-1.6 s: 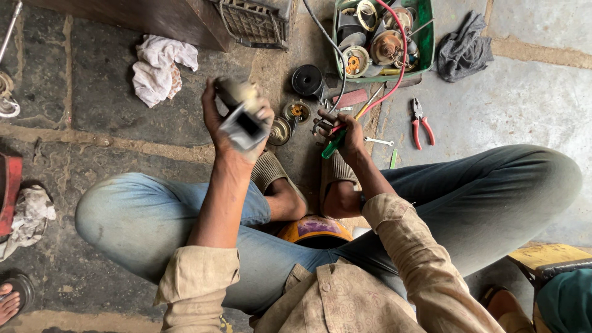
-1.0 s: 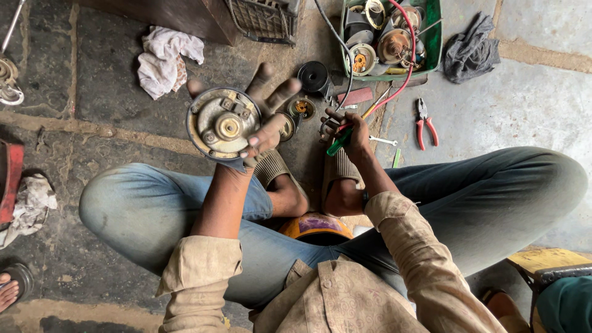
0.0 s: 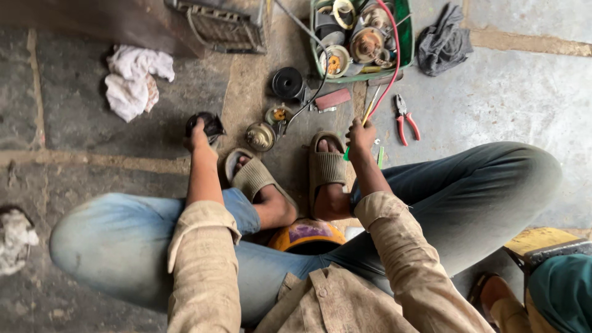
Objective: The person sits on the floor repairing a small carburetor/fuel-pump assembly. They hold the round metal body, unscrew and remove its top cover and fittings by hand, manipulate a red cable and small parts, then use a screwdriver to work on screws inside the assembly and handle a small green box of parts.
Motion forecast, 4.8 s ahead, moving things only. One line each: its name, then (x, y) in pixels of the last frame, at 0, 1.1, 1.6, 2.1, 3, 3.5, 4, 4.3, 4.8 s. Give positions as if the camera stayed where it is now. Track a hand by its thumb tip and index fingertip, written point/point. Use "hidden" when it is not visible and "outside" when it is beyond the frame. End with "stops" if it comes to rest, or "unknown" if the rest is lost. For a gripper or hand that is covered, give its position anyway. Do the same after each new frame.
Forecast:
round metal housing with orange coil: (278, 116) (278, 116) (278, 112) (286, 86) (261, 151) (265, 148) (241, 154) (247, 148) (269, 151)
green-handled screwdriver: (361, 127) (353, 140) (347, 139) (347, 132) (423, 82) (368, 133) (385, 174) (349, 202) (344, 203)
left hand: (197, 109)/(184, 127) (199, 111)/(174, 117) (273, 109)/(271, 92) (271, 88)/(261, 69) (238, 127)/(253, 125) (246, 129)/(254, 117) (227, 178)/(224, 141) (215, 147)/(231, 132) (239, 130)/(258, 130)
right hand: (354, 111)/(352, 117) (351, 141)/(357, 138) (346, 140)/(355, 140) (344, 133)/(353, 132) (410, 96)/(394, 99) (323, 147)/(330, 132) (323, 168)/(335, 157) (310, 180)/(320, 169) (298, 172)/(307, 166)

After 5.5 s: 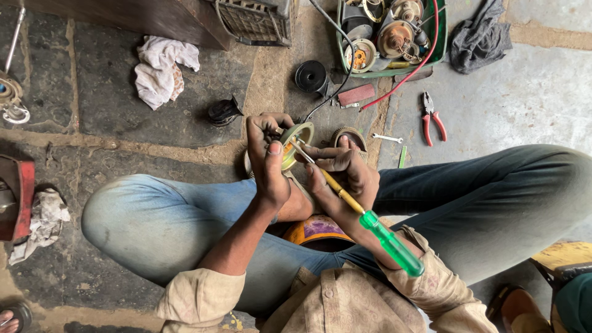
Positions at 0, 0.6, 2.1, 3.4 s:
green-handled screwdriver: (362, 213) (366, 198) (361, 204) (363, 195)
right hand: (311, 169)/(320, 168) (310, 163)/(304, 147) (304, 162)/(315, 160) (302, 155)/(310, 155)

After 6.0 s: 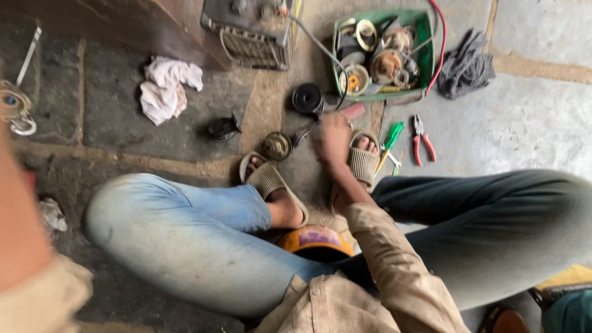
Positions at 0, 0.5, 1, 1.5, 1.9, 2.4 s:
small lime-green cardboard box: hidden (226, 92) (236, 94) (255, 127) (264, 140) (282, 142)
round brass cover: (277, 145) (293, 119) (304, 100) stops
right hand: (316, 130)/(322, 113) (290, 155)/(269, 134) (299, 130)/(294, 93) (255, 169)/(272, 112) (261, 163)/(276, 125) (274, 159)/(285, 126)

